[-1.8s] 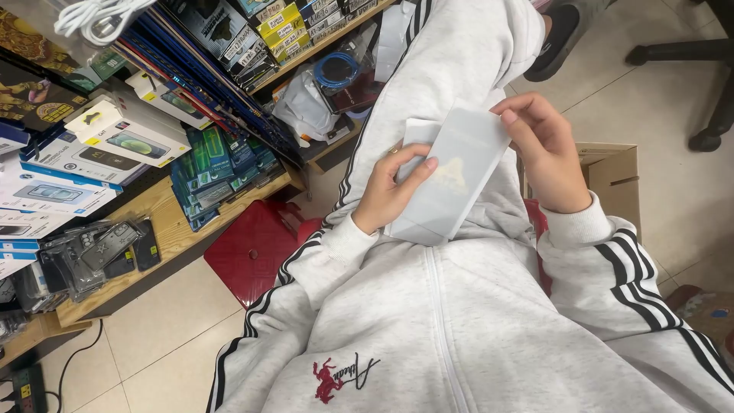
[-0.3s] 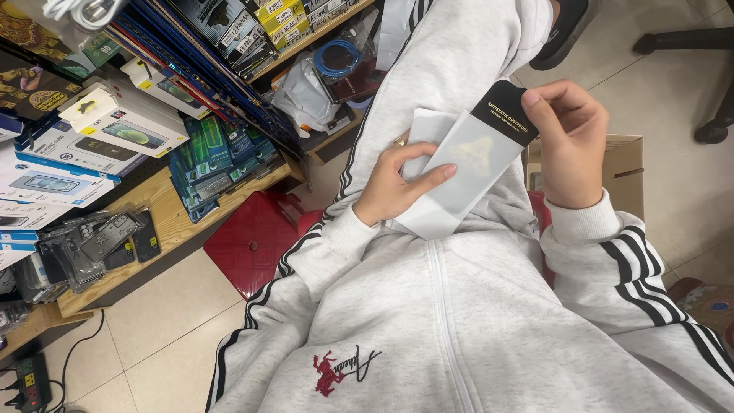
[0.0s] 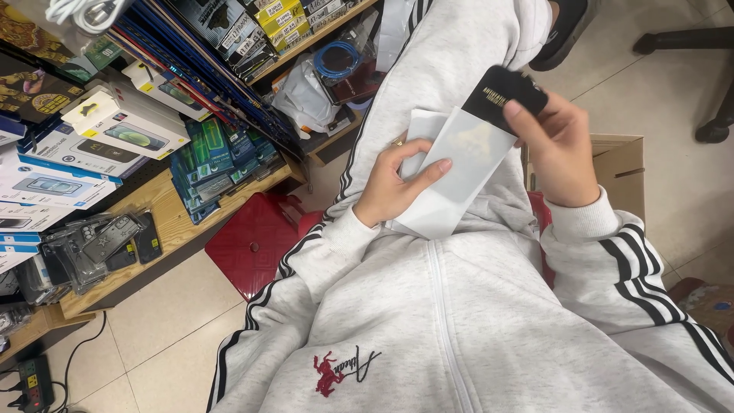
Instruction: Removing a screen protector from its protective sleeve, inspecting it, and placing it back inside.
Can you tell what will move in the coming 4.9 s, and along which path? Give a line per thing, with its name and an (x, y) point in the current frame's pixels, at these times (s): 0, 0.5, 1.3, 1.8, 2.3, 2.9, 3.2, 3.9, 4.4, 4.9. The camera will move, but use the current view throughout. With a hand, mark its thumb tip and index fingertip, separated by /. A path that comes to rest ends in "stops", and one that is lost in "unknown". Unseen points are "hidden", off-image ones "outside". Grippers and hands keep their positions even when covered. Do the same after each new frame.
black screen protector with gold print: (482, 139) (610, 66) (495, 110) (492, 95) stops
translucent white protective sleeve: (454, 173) (446, 174) (443, 173) (438, 165) (438, 164) (439, 167) (437, 166) stops
stack of sleeved screen protectors: (420, 143) (415, 140) (415, 139) (407, 150) stops
left hand: (448, 161)/(446, 165) (443, 157)/(438, 169) (441, 154)/(411, 178) (428, 150)/(434, 152) (432, 146)/(404, 171) (433, 145)/(405, 171) (429, 149)/(437, 150) (430, 146)/(408, 171) (430, 146)/(403, 172) (426, 148)/(434, 144)
right hand: (510, 105)/(503, 104) (675, 53)/(658, 29) (527, 86)/(558, 34) (458, 158)/(427, 137) (453, 167)/(429, 128) (468, 146)/(450, 107) (470, 147)/(447, 108) (456, 182)/(427, 140) (515, 103)/(564, 28) (460, 184)/(433, 142)

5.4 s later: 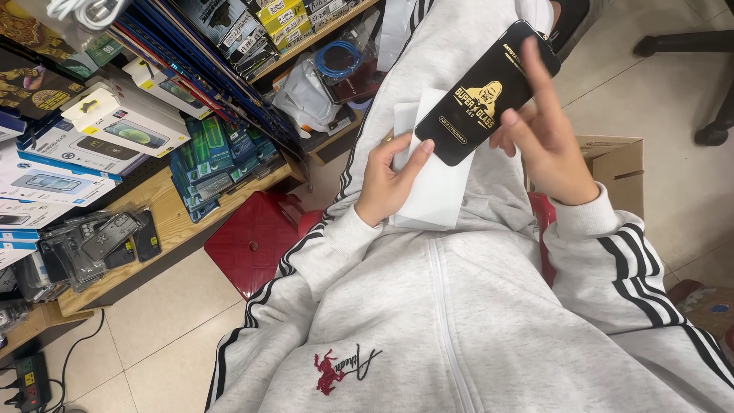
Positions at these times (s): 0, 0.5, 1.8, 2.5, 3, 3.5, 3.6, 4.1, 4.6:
left hand: (427, 146)/(435, 146) (424, 142)/(433, 146) (425, 140)/(422, 162) (424, 139)/(416, 163) (423, 137)/(428, 147) (423, 140)/(418, 162) (425, 142)/(414, 167) (431, 143)/(414, 170) (428, 148)/(434, 151)
right hand: (503, 113)/(515, 43) (465, 186)/(436, 154) (465, 187)/(435, 160) (511, 120)/(535, 48) (466, 198)/(432, 170) (509, 120)/(528, 49) (506, 116)/(549, 39) (474, 140)/(481, 73) (469, 151)/(448, 115)

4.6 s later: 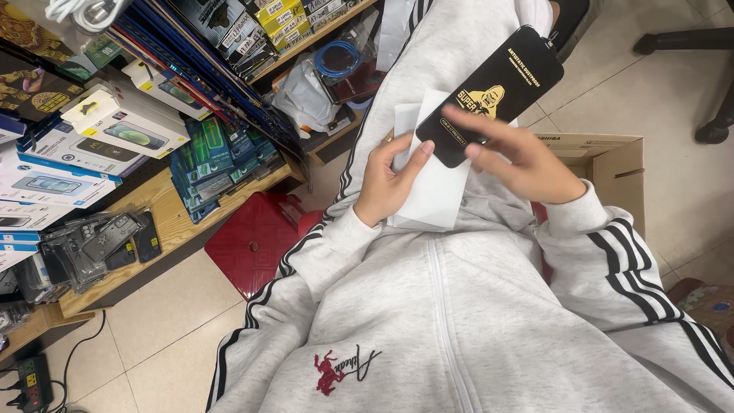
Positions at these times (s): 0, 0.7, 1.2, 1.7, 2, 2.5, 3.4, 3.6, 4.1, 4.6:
left hand: (427, 147)/(434, 151) (429, 148)/(435, 154) (429, 149)/(436, 153) (428, 142)/(412, 169) (427, 143)/(432, 157) (427, 142)/(410, 169) (424, 141)/(412, 167) (424, 141)/(417, 165) (424, 140)/(414, 164) (423, 140)/(429, 146)
right hand: (469, 151)/(447, 115) (455, 163)/(436, 115) (484, 137)/(469, 96) (471, 154)/(467, 91) (455, 182)/(429, 136) (505, 112)/(552, 34) (491, 132)/(486, 78) (511, 109)/(546, 37) (462, 174)/(441, 123) (473, 187)/(442, 163)

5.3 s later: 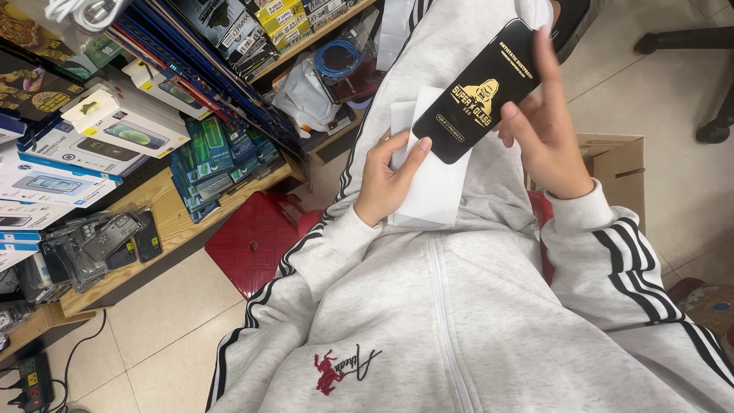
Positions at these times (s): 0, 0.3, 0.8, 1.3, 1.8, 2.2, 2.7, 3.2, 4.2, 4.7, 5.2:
black screen protector with gold print: (482, 91) (486, 93) (488, 98) (488, 96) (489, 97) (487, 99) (490, 97) (489, 100) (499, 106) (542, 62) (580, 59)
translucent white protective sleeve: (434, 162) (434, 162) (436, 165) (434, 164) (436, 165) (436, 166) (434, 166) (435, 166) (441, 175) (449, 177) (448, 177)
stack of sleeved screen protectors: (400, 147) (401, 148) (403, 148) (404, 148) (404, 148) (404, 148) (403, 148) (403, 148) (409, 156) stops
left hand: (427, 141)/(414, 166) (427, 142)/(406, 169) (427, 148)/(432, 152) (426, 147)/(431, 152) (429, 146)/(435, 150) (430, 143)/(403, 169) (431, 144)/(407, 169) (430, 143)/(413, 169) (426, 147)/(436, 156) (439, 151)/(422, 172) (438, 150)/(428, 172)
right hand: (506, 103)/(545, 32) (447, 173)/(424, 125) (505, 102)/(527, 33) (448, 171)/(430, 116) (471, 138)/(458, 94) (495, 105)/(533, 36) (465, 157)/(444, 116) (512, 96)/(558, 31) (494, 110)/(487, 105) (547, 84)/(539, 78) (578, 78)/(567, 69)

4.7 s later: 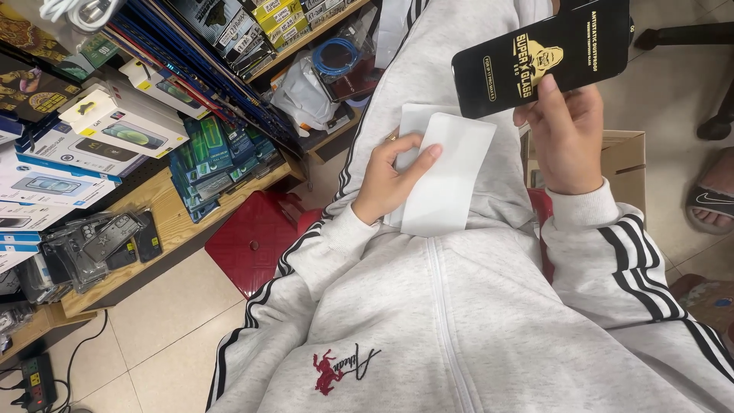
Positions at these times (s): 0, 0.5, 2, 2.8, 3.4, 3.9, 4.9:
black screen protector with gold print: (541, 57) (580, 54) (466, 133) (462, 153) (464, 150) (500, 93) (483, 99)
translucent white protective sleeve: (448, 174) (446, 175) (447, 175) (461, 154) (464, 149) (491, 55) (482, 74)
stack of sleeved screen protectors: (411, 155) (410, 155) (411, 155) (413, 162) (412, 162) (445, 77) (422, 110)
left hand: (438, 148)/(421, 169) (437, 148)/(426, 170) (436, 149)/(441, 155) (435, 149)/(439, 149) (440, 149)/(441, 139) (465, 96)/(467, 96) (445, 102)/(443, 109)
right hand: (546, 80)/(538, 74) (578, 73)/(567, 64) (485, 120)/(498, 62) (502, 102)/(496, 88) (487, 109)/(481, 104) (563, 25)/(529, 45) (554, 42)/(520, 82)

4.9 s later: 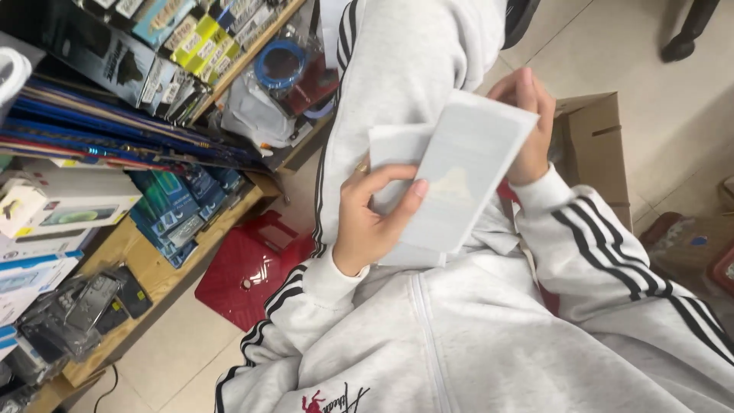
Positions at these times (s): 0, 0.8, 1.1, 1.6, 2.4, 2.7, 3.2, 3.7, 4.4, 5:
black screen protector with gold print: (463, 172) (635, 128) (551, 196) hidden hidden hidden hidden hidden hidden hidden
translucent white protective sleeve: (463, 172) (644, 133) (554, 197) (550, 206) (550, 206) hidden hidden hidden hidden hidden
stack of sleeved screen protectors: (399, 189) (401, 193) (403, 196) (402, 197) (420, 199) (421, 218) (421, 217) (406, 214) (400, 216) (406, 218)
black screen protector with gold print: hidden (403, 197) (405, 200) (404, 199) (420, 199) (421, 218) (425, 208) (439, 183) (439, 190) (483, 156)
translucent white protective sleeve: hidden (403, 197) (405, 200) (404, 199) (420, 199) (421, 218) (425, 208) (439, 183) (437, 193) (445, 184)
left hand: (423, 182)/(422, 183) (403, 173)/(410, 162) (409, 173)/(414, 164) (404, 171)/(417, 165) (421, 169)/(426, 147) (422, 184)/(425, 142) (419, 189)/(405, 135) (421, 177)/(424, 157) (422, 186)/(424, 168) (430, 188)/(427, 169)
right hand: (526, 70)/(493, 109) (668, 126)/(674, 121) (564, 193)/(576, 187) (559, 202)/(563, 198) (607, 79)/(580, 77) (444, 160)/(441, 134) (469, 143)/(472, 116) (537, 105)/(502, 123) (487, 130)/(477, 142) (533, 107)/(511, 119)

